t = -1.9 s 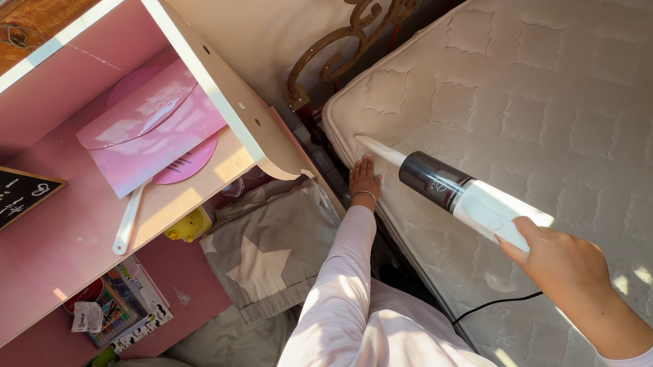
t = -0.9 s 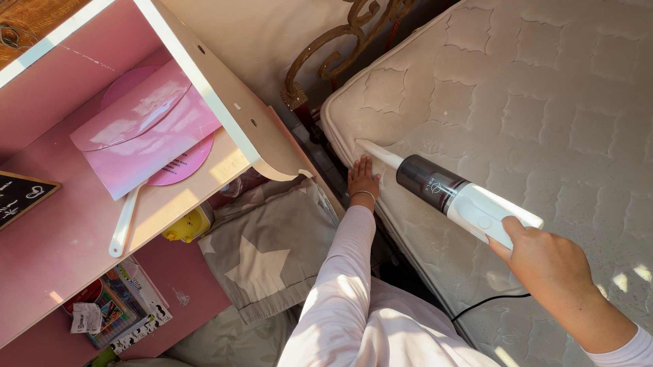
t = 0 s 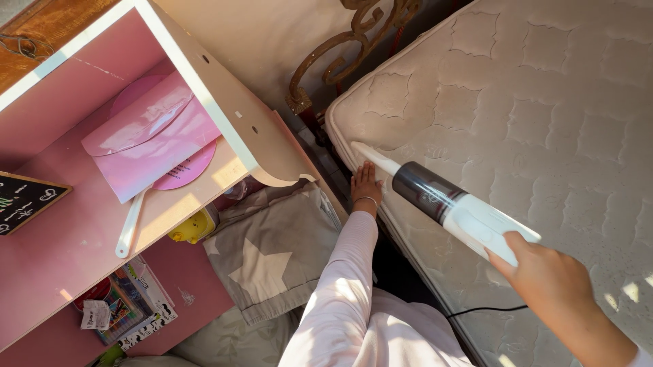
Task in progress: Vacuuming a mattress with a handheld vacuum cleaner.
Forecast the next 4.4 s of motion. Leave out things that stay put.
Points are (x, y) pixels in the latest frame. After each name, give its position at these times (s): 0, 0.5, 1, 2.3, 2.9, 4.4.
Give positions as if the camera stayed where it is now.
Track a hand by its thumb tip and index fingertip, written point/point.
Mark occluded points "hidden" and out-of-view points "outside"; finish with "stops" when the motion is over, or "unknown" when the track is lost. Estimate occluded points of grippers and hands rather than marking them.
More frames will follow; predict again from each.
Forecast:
white handheld vacuum cleaner: (457, 210) (468, 206) (463, 206) (490, 179) (499, 166) (523, 162)
left hand: (381, 180)/(371, 162) (378, 180)/(369, 164) (378, 182)/(370, 165) (391, 151)/(386, 132) stops
right hand: (493, 256)/(516, 252) (503, 238)/(526, 238) (500, 240)/(521, 237) (528, 221)/(546, 212) (550, 218)/(566, 192) (569, 196)/(597, 191)

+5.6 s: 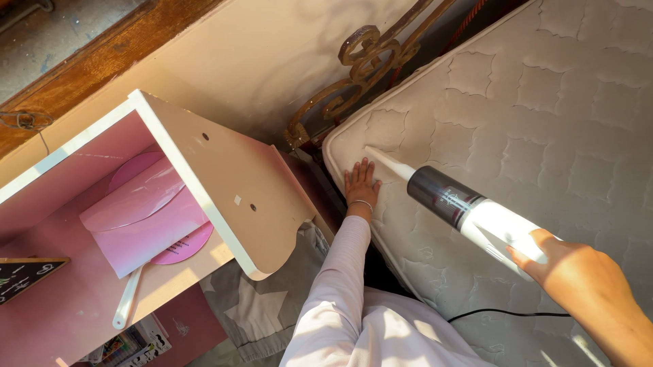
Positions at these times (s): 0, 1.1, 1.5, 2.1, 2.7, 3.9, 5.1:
white handheld vacuum cleaner: (473, 214) (475, 217) (489, 224) (485, 220) (510, 225) (482, 233) (503, 195)
left hand: (380, 181)/(372, 161) (379, 182)/(370, 163) (379, 182)/(370, 163) (387, 188)/(383, 167) (394, 156)/(397, 138) (390, 156)/(383, 142) (414, 144)/(408, 125)
right hand: (515, 254)/(537, 245) (512, 251)/(533, 249) (531, 266)/(561, 263) (527, 261)/(552, 257) (558, 271)/(585, 266) (528, 272)/(543, 276) (541, 239)/(563, 242)

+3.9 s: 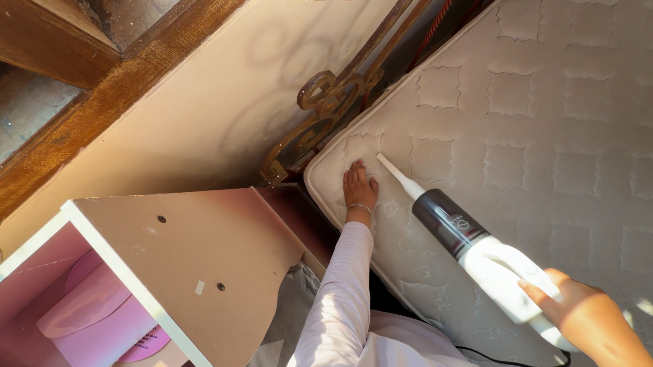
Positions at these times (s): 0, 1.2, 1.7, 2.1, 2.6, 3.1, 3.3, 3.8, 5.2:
white handheld vacuum cleaner: (474, 251) (489, 210) (478, 208) (480, 209) (479, 210) (492, 218) (470, 203) (453, 186) (460, 199)
left hand: (373, 178)/(364, 165) (395, 164)/(387, 144) (393, 167)/(385, 149) (393, 168)/(385, 150) (392, 169)/(384, 151) (377, 158)/(366, 137) (379, 165)/(367, 146) (378, 169)/(366, 150) (373, 181)/(365, 163)
right hand: (526, 290)/(542, 289) (533, 255)/(556, 254) (519, 245)/(542, 240) (523, 250)/(544, 246) (524, 251)/(545, 248) (541, 261)/(557, 259) (517, 241)/(537, 238) (490, 211)/(510, 209) (504, 226)/(525, 223)

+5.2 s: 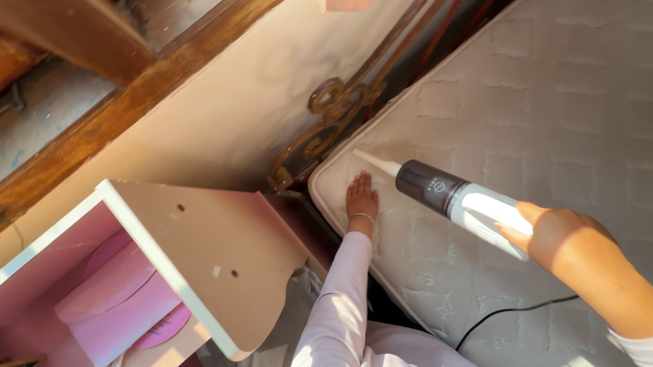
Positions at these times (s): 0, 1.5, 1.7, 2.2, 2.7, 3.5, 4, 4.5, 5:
white handheld vacuum cleaner: (462, 202) (480, 202) (477, 206) (479, 200) (485, 191) (494, 177) (504, 201) (563, 196) (550, 152)
left hand: (377, 190)/(368, 172) (418, 97)/(399, 99) (412, 104)/(399, 103) (405, 106)/(403, 108) (408, 111)/(405, 111) (405, 110)/(401, 110) (401, 113)/(396, 107) (431, 109)/(422, 91) (428, 113)/(422, 100)
right hand: (506, 227)/(527, 225) (557, 237)/(534, 230) (561, 239)/(536, 233) (564, 231)/(536, 225) (571, 212)/(544, 211) (586, 184)/(553, 187) (602, 229)/(570, 225) (599, 258)/(607, 245) (588, 203)/(585, 188)

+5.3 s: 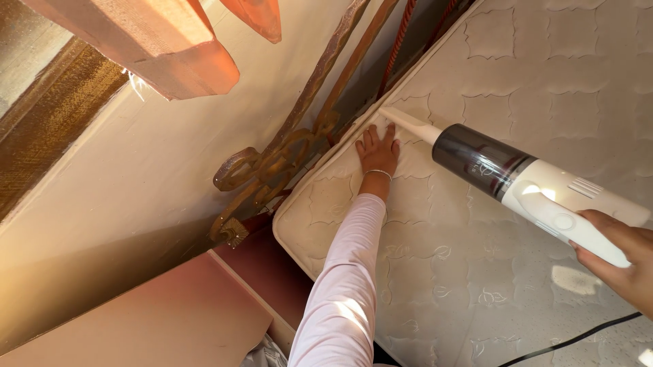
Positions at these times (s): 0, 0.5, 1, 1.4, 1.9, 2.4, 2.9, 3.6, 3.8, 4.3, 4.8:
white handheld vacuum cleaner: (529, 186) (517, 176) (524, 157) (519, 120) (526, 116) (538, 134) (564, 161) (551, 209) (525, 226) (513, 277) (514, 307)
left hand: (397, 141)/(391, 124) (394, 146)/(390, 129) (392, 146)/(388, 128) (391, 145)/(387, 128) (391, 144)/(387, 127) (390, 145)/(386, 128) (392, 145)/(389, 128) (405, 151)/(402, 134) (402, 159)/(400, 140) (388, 193)/(385, 170) (376, 234)/(373, 211)
right hand: (574, 251)/(569, 221) (556, 237)/(557, 204) (578, 217)/(572, 182) (584, 172)/(567, 139) (594, 158)/(580, 126) (597, 187)/(588, 156) (609, 211)/(609, 200) (610, 248)/(614, 230) (585, 261)/(587, 247) (561, 331)/(569, 311) outside/(573, 348)

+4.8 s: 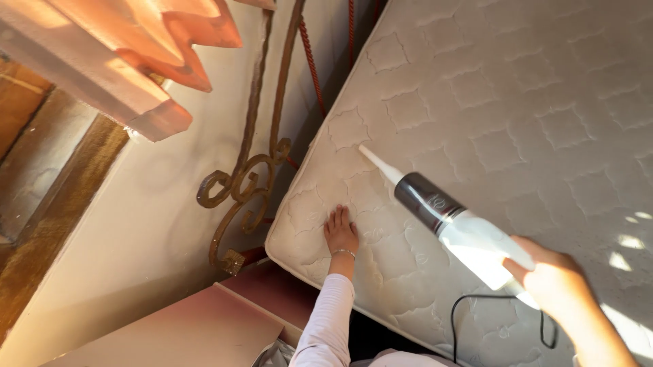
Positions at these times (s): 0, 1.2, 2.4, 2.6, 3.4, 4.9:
white handheld vacuum cleaner: (457, 227) (509, 121) (505, 111) (516, 112) (480, 166) (483, 193)
left hand: (353, 223)/(345, 205) (408, 136)/(397, 123) (405, 137)/(396, 124) (405, 137)/(397, 123) (378, 131)/(371, 119) (377, 147)/(371, 132)
right hand: (507, 262)/(507, 241) (542, 158)/(545, 135) (546, 137)/(547, 118) (555, 139)/(558, 122) (529, 165)/(528, 167) (531, 195)/(535, 207)

